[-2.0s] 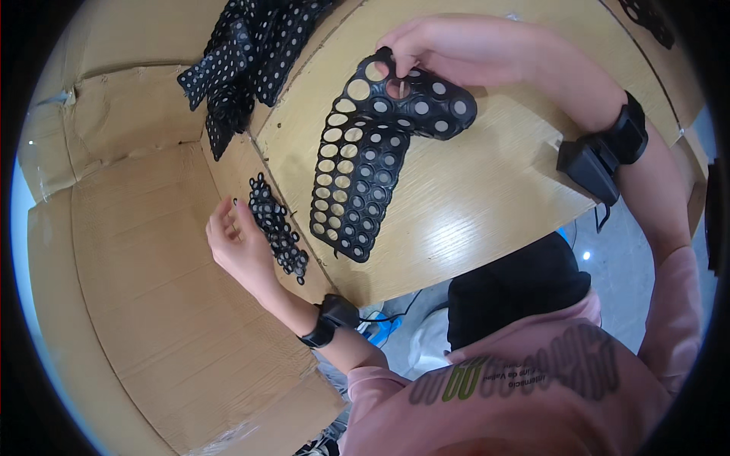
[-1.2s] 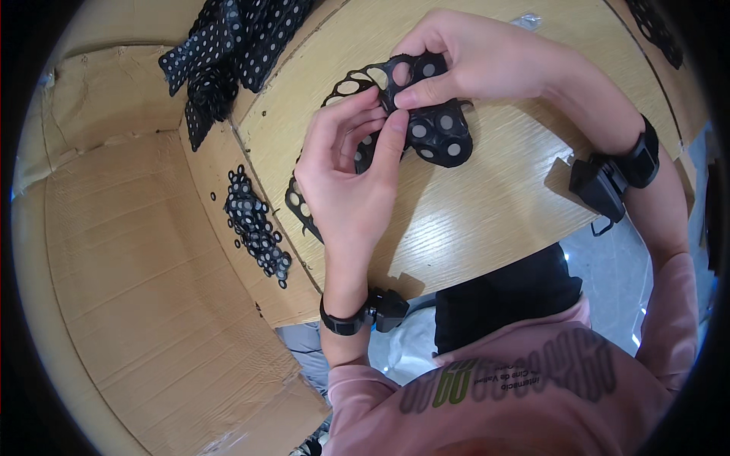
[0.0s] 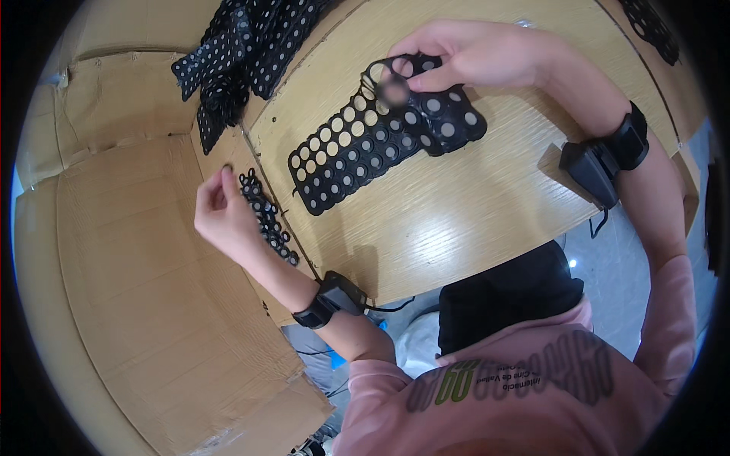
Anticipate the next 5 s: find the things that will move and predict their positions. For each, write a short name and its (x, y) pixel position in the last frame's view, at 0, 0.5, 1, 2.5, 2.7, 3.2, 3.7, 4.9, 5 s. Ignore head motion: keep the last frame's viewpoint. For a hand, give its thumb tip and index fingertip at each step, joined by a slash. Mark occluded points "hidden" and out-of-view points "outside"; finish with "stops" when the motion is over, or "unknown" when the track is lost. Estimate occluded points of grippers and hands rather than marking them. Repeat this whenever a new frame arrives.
black perforated rubber sheet: (388, 131) (388, 130) (395, 129) (392, 130) (405, 136) (402, 149) (401, 140) (401, 124) (408, 115)
small black rubber ring: (228, 169) (246, 135) hidden hidden hidden hidden hidden hidden hidden
left hand: (230, 168)/(230, 166) (262, 155)/(255, 155) (396, 132)/(378, 119) (317, 135)/(313, 126) (391, 134)/(385, 120) (402, 145)/(392, 135) (317, 148)/(316, 135) (341, 199)/(329, 191) (317, 203)/(305, 198)
right hand: (408, 95)/(397, 97) (398, 94)/(401, 96) (395, 126)/(398, 111) (402, 95)/(412, 91) (406, 110)/(415, 102) (403, 137)/(405, 121) (419, 105)/(416, 102) (431, 73)/(429, 42) (441, 71)/(440, 39)

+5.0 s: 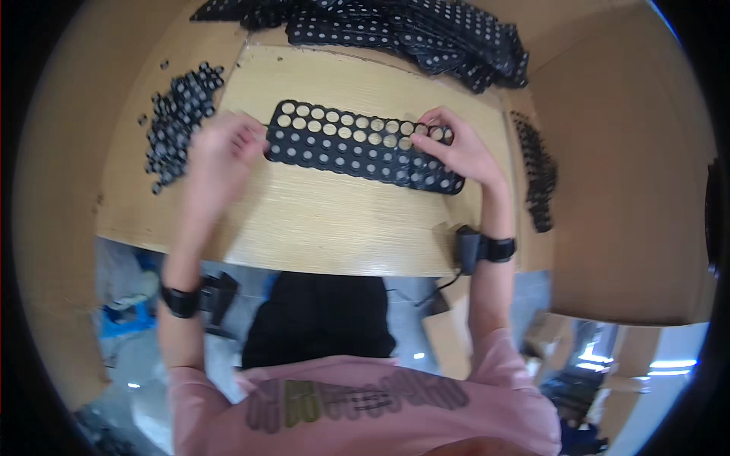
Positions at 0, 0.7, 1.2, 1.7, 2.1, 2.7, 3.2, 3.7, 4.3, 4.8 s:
black perforated rubber sheet: (365, 146) (379, 155) (379, 153) (345, 166) (350, 174) (352, 173) (357, 176) (368, 169) (351, 178) (354, 176)
flat metal blade: hidden (450, 152) (473, 124) (365, 139) (337, 171) (327, 182) (305, 162) (304, 157) (352, 187) (349, 193)
left hand: (256, 140)/(254, 128) (300, 127)/(284, 105) (305, 142)/(299, 130) (290, 156)/(286, 158) (283, 157)/(278, 158) (275, 157)/(267, 156) (277, 156)/(264, 155) (278, 158)/(266, 157) (293, 158)/(280, 163) (291, 159)/(281, 154)
right hand: (415, 141)/(426, 128) (463, 157)/(463, 143) (476, 148)/(467, 127) (366, 114)/(356, 125) (321, 152)/(322, 169) (315, 174)/(327, 193) (307, 173)/(326, 189) (306, 166)/(326, 181) (332, 171)/(340, 188) (324, 172)/(346, 190)

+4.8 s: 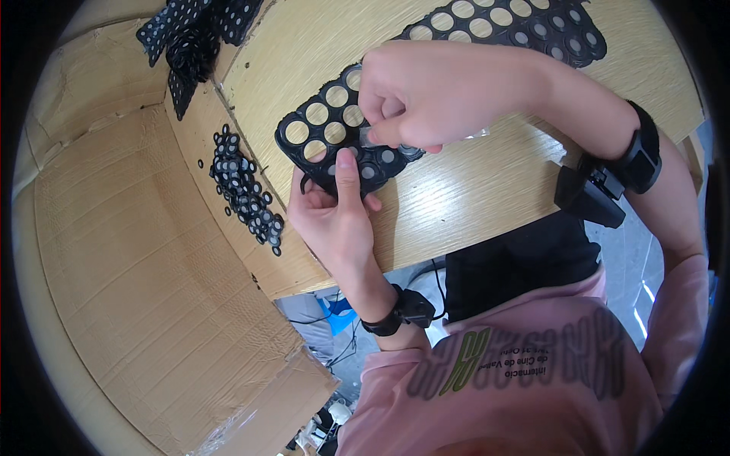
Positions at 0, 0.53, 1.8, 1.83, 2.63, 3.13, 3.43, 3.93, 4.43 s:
black perforated rubber sheet: (433, 91) (431, 97) (437, 83) (439, 81) (433, 88) (430, 89) (426, 92) (418, 87) (416, 86)
flat metal blade: (433, 139) (443, 114) (380, 122) (379, 121) (456, 90) (453, 92) (450, 95) stops
left hand: (343, 149)/(334, 147) (338, 149)/(328, 147) (366, 138)/(349, 140) (366, 138)/(347, 138) (372, 158)/(347, 124) (369, 111)/(364, 111) (368, 108)/(361, 109) (359, 108)/(349, 104) (358, 109)/(348, 105)
right hand: (386, 132)/(431, 132) (397, 118)/(427, 121) (405, 118)/(445, 115) (404, 118)/(443, 115) (412, 103)/(442, 102) (420, 103)/(437, 103) (418, 100)/(433, 103) (412, 94)/(428, 102) (417, 94)/(428, 100)

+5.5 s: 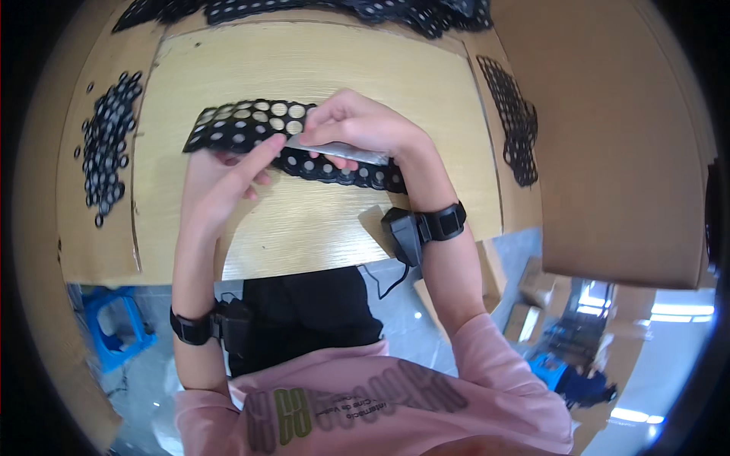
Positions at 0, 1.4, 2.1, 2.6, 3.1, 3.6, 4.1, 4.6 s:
black perforated rubber sheet: (294, 142) (273, 142) (301, 154) (297, 145) (295, 140) (313, 142) (310, 139) (307, 136)
flat metal blade: (338, 150) (320, 163) (355, 155) (348, 151) (330, 161) (360, 160) (353, 157) (347, 169)
left hand: (277, 138)/(267, 146) (259, 127)/(249, 140) (289, 130)/(277, 136) (279, 126)/(268, 116) (284, 129)/(272, 120) (305, 131)/(293, 140) stops
right hand: (301, 141)/(316, 156) (306, 138)/(313, 156) (347, 151)/(348, 169) (328, 140)/(329, 156) (314, 137)/(322, 152) (342, 152)/(344, 161) (335, 139)/(339, 155) (327, 144)/(331, 158)

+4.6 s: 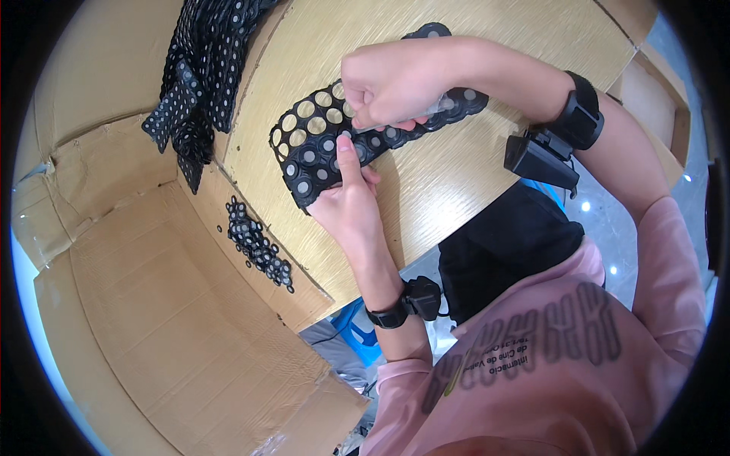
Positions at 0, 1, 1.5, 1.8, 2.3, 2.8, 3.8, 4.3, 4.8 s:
black perforated rubber sheet: (354, 128) (362, 115) (358, 119) (355, 117) (361, 108) (359, 109) (360, 104) (362, 100) (361, 98)
flat metal blade: (411, 117) (415, 93) (411, 102) (426, 108) (442, 81) (445, 80) (447, 81) (470, 86) (464, 88)
left hand: (344, 136)/(343, 141) (352, 123)/(343, 123) (354, 125)/(341, 121) (354, 124)/(344, 123) (367, 113)/(363, 121) (370, 108)/(377, 118) (370, 104)/(366, 109) (392, 96)/(391, 113) (388, 101)/(390, 110)
right hand: (369, 120)/(389, 123) (388, 106)/(403, 108) (378, 108)/(400, 110) (378, 110)/(402, 111) (402, 90)/(428, 96) (408, 91)/(432, 95) (406, 82)/(430, 92) (427, 83)/(460, 91) (423, 82)/(458, 92)

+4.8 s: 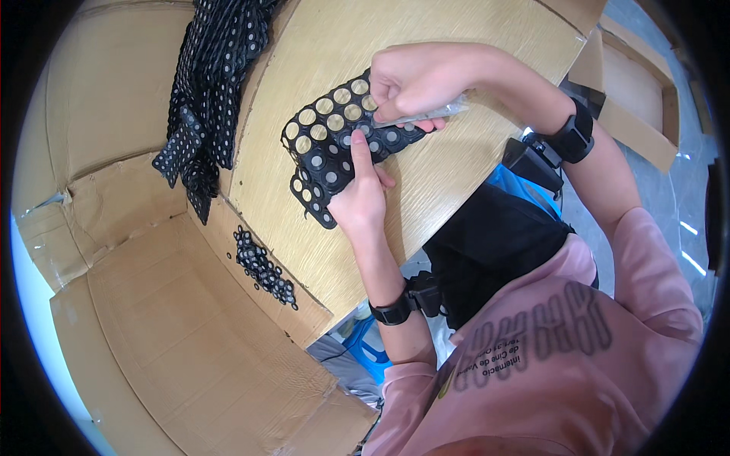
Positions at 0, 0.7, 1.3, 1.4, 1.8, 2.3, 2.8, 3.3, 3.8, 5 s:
flat metal blade: (420, 115) (419, 119) (427, 122) (424, 109) (436, 93) (437, 104) (436, 107) (436, 100) (436, 93) (432, 99)
left hand: (359, 135)/(363, 142) (363, 133)/(350, 132) (365, 133)/(362, 139) (362, 133)/(358, 138) (377, 118)/(367, 121) (384, 119)/(382, 124) (375, 122)/(371, 126) (379, 121)/(374, 121) (392, 118)/(387, 122) (383, 110)/(381, 115)
right hand: (383, 116)/(414, 120) (380, 116)/(413, 121) (381, 115)/(412, 119) (384, 106)/(415, 111) (400, 93)/(422, 105) (400, 104)/(430, 112) (395, 105)/(426, 114) (400, 105)/(429, 109) (395, 85)/(426, 97) (410, 92)/(436, 102)

